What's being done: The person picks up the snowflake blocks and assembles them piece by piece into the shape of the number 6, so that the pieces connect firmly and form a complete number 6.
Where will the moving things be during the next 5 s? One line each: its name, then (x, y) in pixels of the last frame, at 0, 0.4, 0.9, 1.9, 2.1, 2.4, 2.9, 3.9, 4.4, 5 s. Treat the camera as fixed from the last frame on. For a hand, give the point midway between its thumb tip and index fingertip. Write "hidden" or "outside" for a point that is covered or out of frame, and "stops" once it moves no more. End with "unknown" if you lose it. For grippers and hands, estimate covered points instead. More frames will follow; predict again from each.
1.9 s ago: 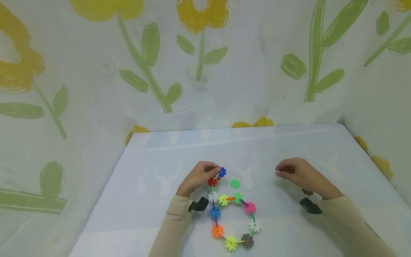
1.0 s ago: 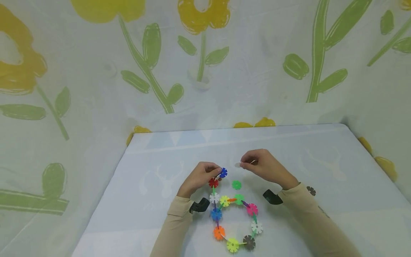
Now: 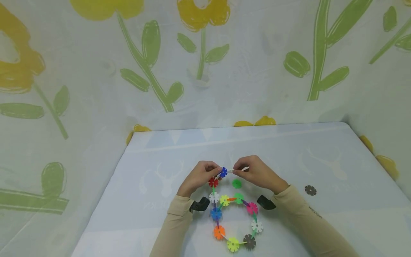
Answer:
brown snowflake block: (311, 190) (311, 190) (311, 190) (311, 190) (311, 190) (311, 190) (311, 190) (309, 190) (285, 172) (254, 159)
right hand: (232, 174) (231, 175) (231, 175) (230, 176) (229, 175) (237, 170) (286, 165) (310, 191) (285, 173) (256, 160)

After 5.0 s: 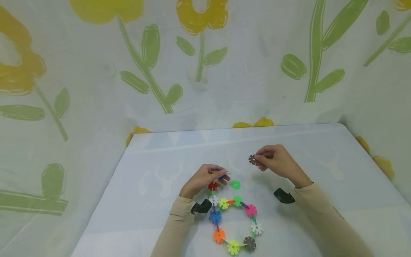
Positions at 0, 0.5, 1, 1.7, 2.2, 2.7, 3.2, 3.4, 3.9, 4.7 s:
brown snowflake block: (253, 159) (238, 169) (235, 171) (234, 171) (232, 170) stops
green snowflake block: (236, 185) (236, 185) (236, 185) (236, 185) (236, 185) (236, 183) (238, 182) (240, 176) (240, 168) (237, 170)
right hand: (254, 161) (239, 169) (236, 173) (234, 173) (233, 171) (234, 180) (238, 184) (239, 176) (241, 168) (238, 171)

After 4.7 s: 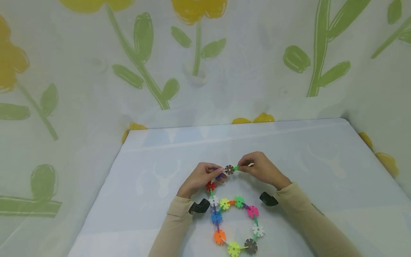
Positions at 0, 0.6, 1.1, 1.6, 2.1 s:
multicolored snowflake block assembly: (233, 212) (234, 211) (234, 201) (234, 199) (235, 197)
white snowflake block: (225, 171) (225, 172) (228, 161) (231, 162) (232, 162)
brown snowflake block: (229, 170) (230, 170) (233, 161) (237, 161) (238, 162)
green snowflake block: (236, 168) (236, 169) (239, 159) (243, 160) (244, 161)
left hand: (224, 172) (225, 173) (227, 162) (228, 160) (241, 224)
right hand: (237, 170) (237, 171) (240, 161) (244, 162) (245, 163)

